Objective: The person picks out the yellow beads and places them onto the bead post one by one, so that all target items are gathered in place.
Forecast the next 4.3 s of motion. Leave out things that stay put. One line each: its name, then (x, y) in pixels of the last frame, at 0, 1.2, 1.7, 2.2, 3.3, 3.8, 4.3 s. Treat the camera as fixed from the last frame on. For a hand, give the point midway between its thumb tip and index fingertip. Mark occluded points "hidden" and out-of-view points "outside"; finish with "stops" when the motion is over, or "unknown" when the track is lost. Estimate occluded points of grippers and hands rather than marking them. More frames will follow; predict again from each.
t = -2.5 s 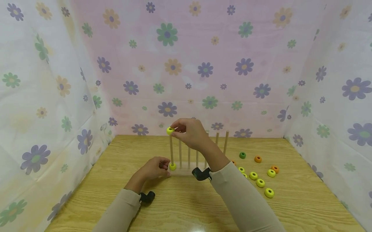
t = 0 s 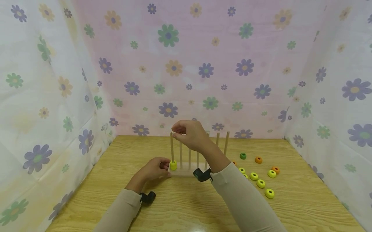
right hand: (175, 134) (180, 136) (188, 143) (195, 147) (215, 154) (226, 157) (238, 157)

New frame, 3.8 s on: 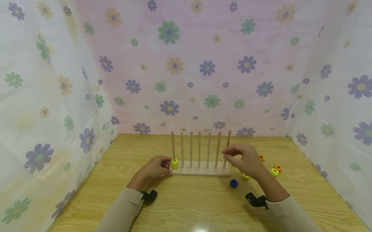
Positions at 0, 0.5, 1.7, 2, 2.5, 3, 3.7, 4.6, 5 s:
right hand: (227, 156) (240, 156) (247, 165) (247, 165) (248, 165) (248, 165) (247, 166) (247, 164) (247, 162)

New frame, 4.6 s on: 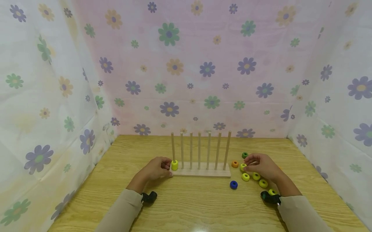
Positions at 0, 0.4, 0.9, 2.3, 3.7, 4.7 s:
yellow bead: (244, 167) (244, 164) (243, 160) (239, 148) (233, 139) (221, 132)
right hand: (248, 166) (247, 164) (246, 161) (242, 149) (236, 141) (224, 135)

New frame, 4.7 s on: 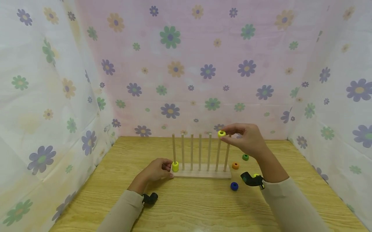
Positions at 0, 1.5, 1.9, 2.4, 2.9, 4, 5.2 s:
yellow bead: (221, 133) (201, 131) (197, 130) (191, 131) (188, 132) (179, 131) (175, 132)
right hand: (225, 136) (203, 132) (199, 132) (193, 132) (190, 134) (181, 133) (177, 133)

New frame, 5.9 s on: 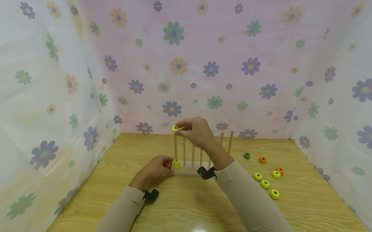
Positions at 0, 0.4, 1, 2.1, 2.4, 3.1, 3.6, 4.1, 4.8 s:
yellow bead: (176, 129) (175, 130) (175, 131) (176, 158) stops
right hand: (177, 130) (177, 131) (177, 131) (177, 132) (178, 132) (192, 135) (204, 142) (220, 149) (244, 157)

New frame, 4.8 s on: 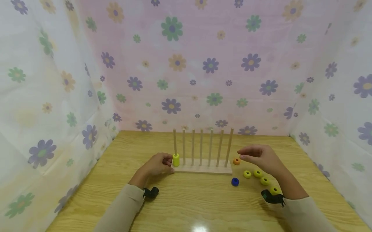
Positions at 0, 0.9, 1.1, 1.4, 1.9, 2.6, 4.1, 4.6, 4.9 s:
yellow bead: (258, 173) (258, 173) (258, 173) (258, 173) (257, 174) (255, 171) (255, 166) (255, 161) (253, 157)
right hand: (244, 154) (257, 169) (259, 169) (260, 169) (260, 170) (259, 169) (257, 165) (257, 161) (255, 158)

